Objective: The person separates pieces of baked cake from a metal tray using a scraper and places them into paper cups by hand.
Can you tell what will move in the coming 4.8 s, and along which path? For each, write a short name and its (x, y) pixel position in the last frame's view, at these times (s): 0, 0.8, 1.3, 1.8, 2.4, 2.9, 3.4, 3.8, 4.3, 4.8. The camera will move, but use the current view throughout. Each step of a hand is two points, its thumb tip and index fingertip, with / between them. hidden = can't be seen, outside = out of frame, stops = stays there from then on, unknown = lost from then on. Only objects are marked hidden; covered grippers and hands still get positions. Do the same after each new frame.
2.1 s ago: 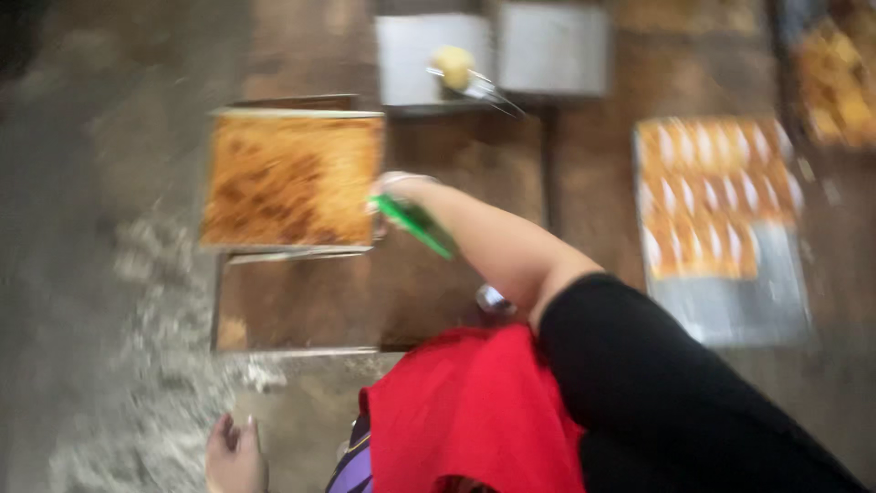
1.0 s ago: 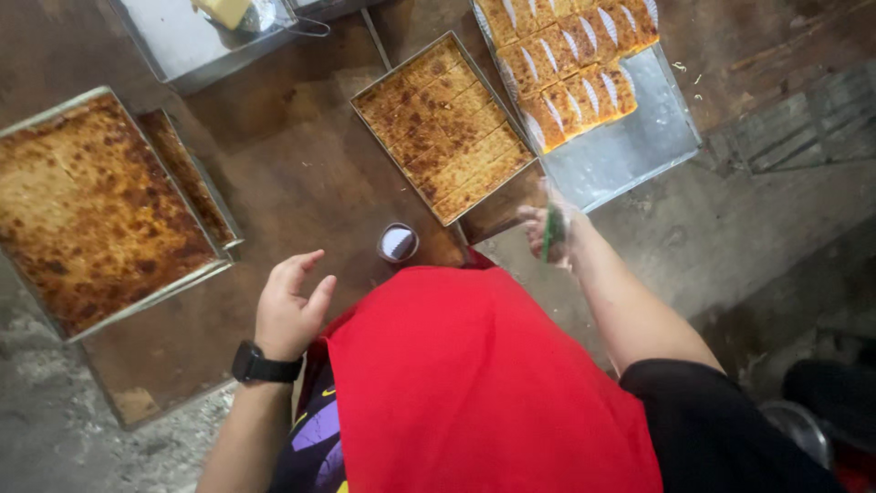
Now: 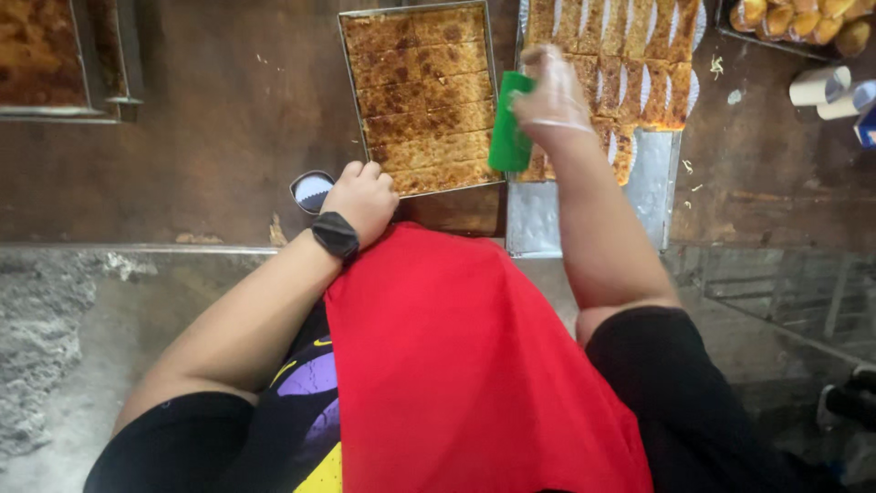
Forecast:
green plastic scraper: (512, 123) (504, 101) (511, 97) (501, 88) (504, 78) (506, 104) stops
stack of white paper cups: (312, 192) (312, 192) (340, 197) (335, 194) (336, 204) (343, 217) (332, 202) (340, 203) (342, 198) (332, 195)
left hand: (391, 209)/(384, 207) (318, 188)/(313, 172) (346, 194)/(311, 183) (323, 195)/(316, 194) (323, 213)/(325, 203) (335, 211)/(336, 203) (304, 192)/(305, 180) (326, 185)/(327, 184) (332, 191)/(331, 190) (312, 186)/(321, 178)
right hand: (520, 97)/(530, 61) (507, 127)/(519, 98) (513, 95)/(523, 76) (502, 108)/(523, 84) (466, 92)/(484, 97) (448, 99)/(472, 86) (455, 105)/(473, 88) (456, 105)/(473, 88) (449, 99)/(460, 93) (428, 102)/(461, 104)

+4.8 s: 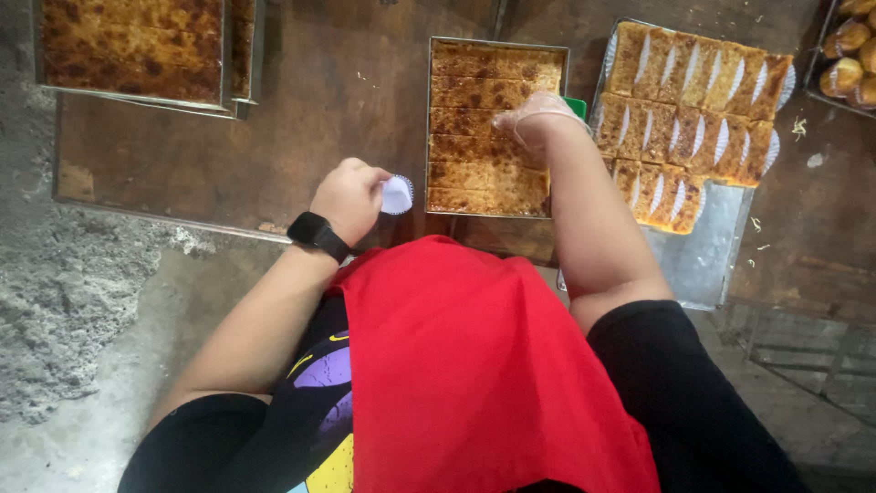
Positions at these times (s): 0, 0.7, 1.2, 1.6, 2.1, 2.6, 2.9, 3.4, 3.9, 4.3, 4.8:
stack of white paper cups: (396, 196) (398, 197) (398, 197) (398, 197) (398, 197) (398, 197) (398, 197) (398, 197) (398, 197) (367, 179) (401, 191)
rectangular cake slice: (512, 123) (516, 125) (524, 134) (532, 154) (448, 165) (505, 162) (532, 202) (563, 214) (679, 207) (660, 191) (686, 194)
white fluted paper cup: (393, 193) (348, 190) (387, 176) (378, 177) (436, 189) (503, 202) (550, 211) (641, 207) (696, 204) (681, 184) hidden
left hand: (376, 186)/(385, 179) (347, 172)/(356, 162) (384, 160)/(396, 151) (373, 163)/(387, 150) (434, 151)/(455, 158) (474, 159)/(513, 160) (508, 154)/(557, 171) (570, 201)/(576, 174) (385, 155)/(366, 124) (329, 180)/(326, 151) (372, 175)/(372, 160)
right hand: (493, 121)/(523, 127) (503, 141)/(513, 121) (501, 140)/(519, 132) (520, 108)/(513, 124) (458, 131)/(446, 123) (500, 168)/(521, 139) (630, 165)/(583, 177) (611, 208)/(574, 173) (737, 189)/(693, 189) (672, 196)/(685, 175) (655, 221)/(707, 202)

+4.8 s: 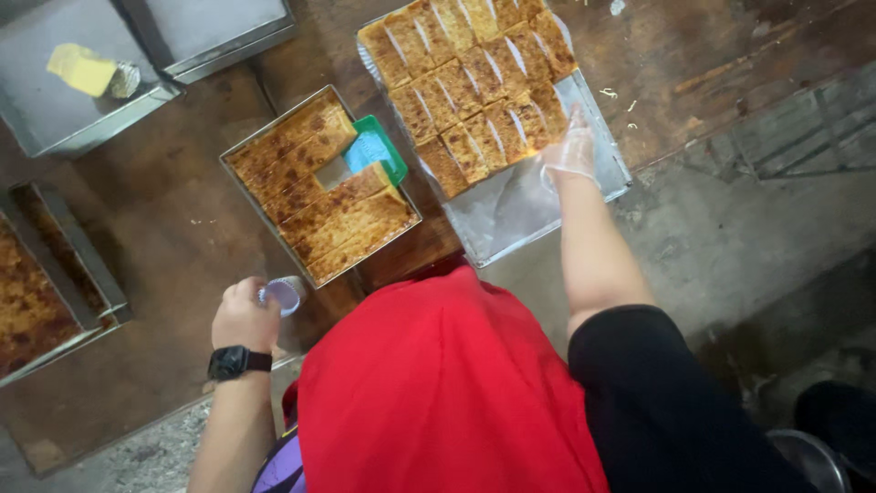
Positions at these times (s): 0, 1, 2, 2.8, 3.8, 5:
stack of white paper cups: (282, 296) (287, 301) (288, 301) (303, 305) (306, 300) (292, 296)
rectangular cake slice: (360, 186) (360, 186) (360, 186) (360, 186) (360, 186) (341, 183)
left hand: (270, 294)/(263, 282) (271, 294)/(267, 293) (273, 294)/(271, 287) (310, 307)/(289, 296) (296, 305)/(296, 284) (264, 283)/(262, 267)
right hand: (545, 151)/(578, 103) (506, 151)/(495, 120) (516, 165)/(523, 167) (439, 200)/(443, 198) (408, 197)/(412, 197) (325, 157)/(337, 172)

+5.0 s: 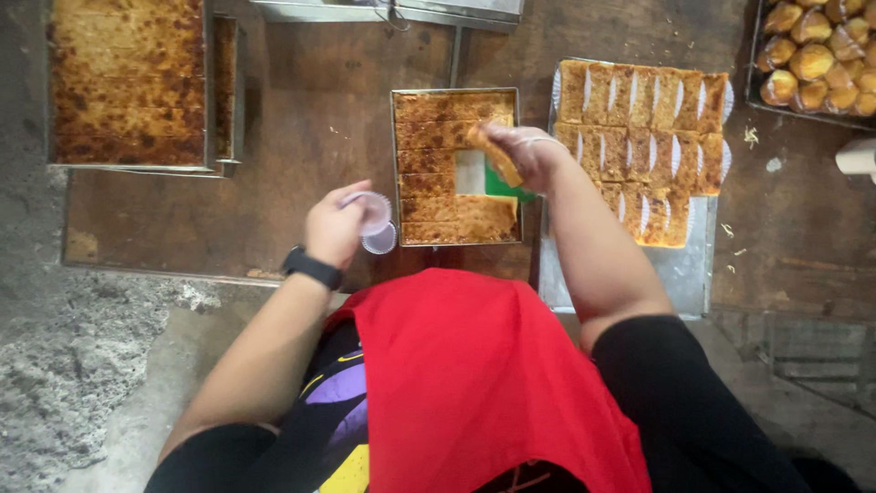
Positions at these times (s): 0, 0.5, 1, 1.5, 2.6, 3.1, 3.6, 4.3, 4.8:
stack of white paper cups: (379, 238) (379, 238) (379, 238) (379, 238) (379, 238) (386, 220) (405, 233) (407, 226) (405, 223)
rectangular cake slice: (495, 155) (458, 191) (471, 178) (537, 229) (699, 206) (726, 210) stops
white fluted paper cup: (367, 212) (433, 206) (448, 205) (520, 220) hidden hidden (738, 211) stops
left hand: (363, 199)/(367, 184) (432, 179)/(455, 182) (449, 173)/(487, 172) (494, 156)/(551, 182) (355, 195)/(339, 179) (371, 219)/(371, 194) (395, 220)/(392, 222) stops
right hand: (483, 125)/(478, 143) (467, 167)/(458, 153) (478, 187)/(489, 157) (573, 188)/(512, 195) (726, 187)/(712, 192) (739, 224)/(721, 220) (573, 185)/(575, 184) (483, 205)/(504, 206) (484, 210)/(499, 205)

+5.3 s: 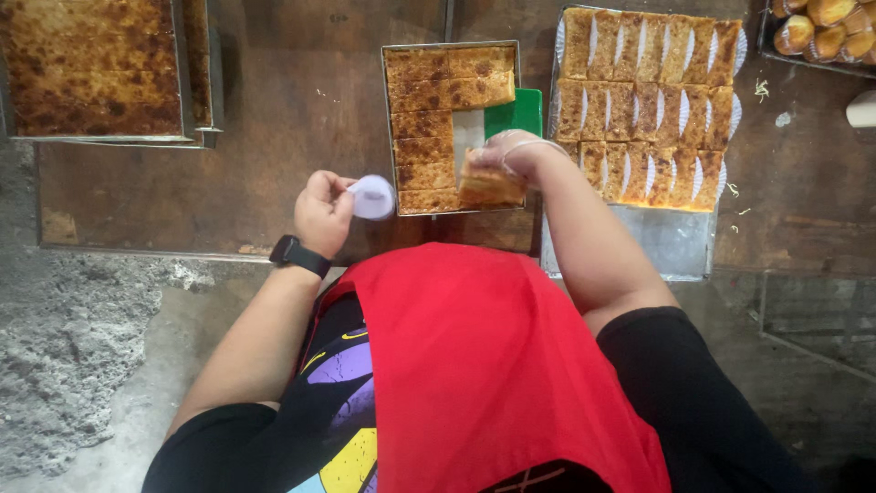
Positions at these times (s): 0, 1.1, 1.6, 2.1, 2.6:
rectangular cake slice: (487, 173) (480, 184) (498, 174) (549, 221) (568, 235)
white fluted paper cup: (370, 197) (449, 201) (471, 208) (557, 226) (544, 232)
left hand: (348, 191)/(345, 187) (453, 160)/(474, 166) (471, 164)/(510, 167) (524, 159)/(566, 188) (541, 198)/(531, 192)
right hand: (467, 156)/(479, 154) (485, 161)/(488, 144) (499, 183)/(522, 154) (604, 199)/(544, 183) (595, 209)/(556, 209)

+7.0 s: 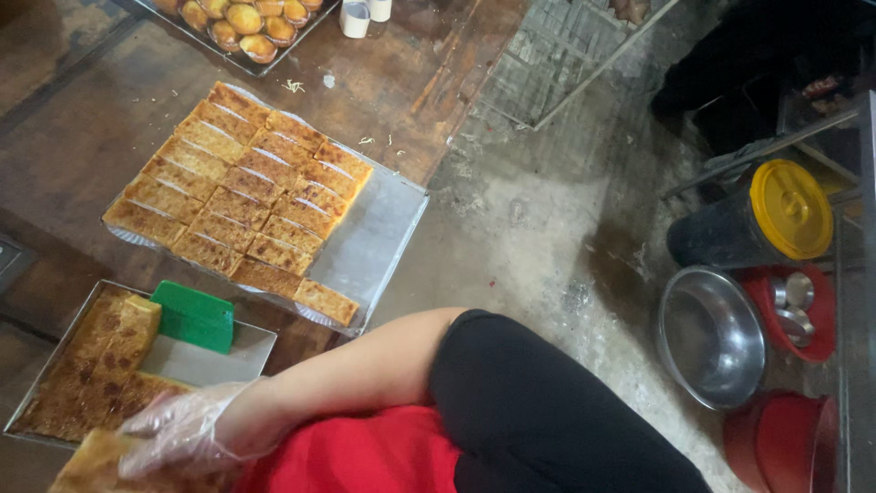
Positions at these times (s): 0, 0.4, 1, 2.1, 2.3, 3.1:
rectangular cake slice: (116, 463) (223, 393) (222, 374) (217, 402) (257, 379) (317, 307)
white fluted paper cup: hidden hidden (194, 408) (236, 383) (273, 361) hidden
left hand: (175, 430)/(192, 417) (166, 402)/(191, 372) (154, 416)/(182, 380) (145, 404)/(198, 359) (211, 369)/(240, 362) outside
right hand: (131, 470)/(125, 430) (212, 381)/(199, 362) (201, 348)/(195, 346) (240, 323)/(199, 384) (235, 334)/(202, 375) (313, 293)/(313, 295)

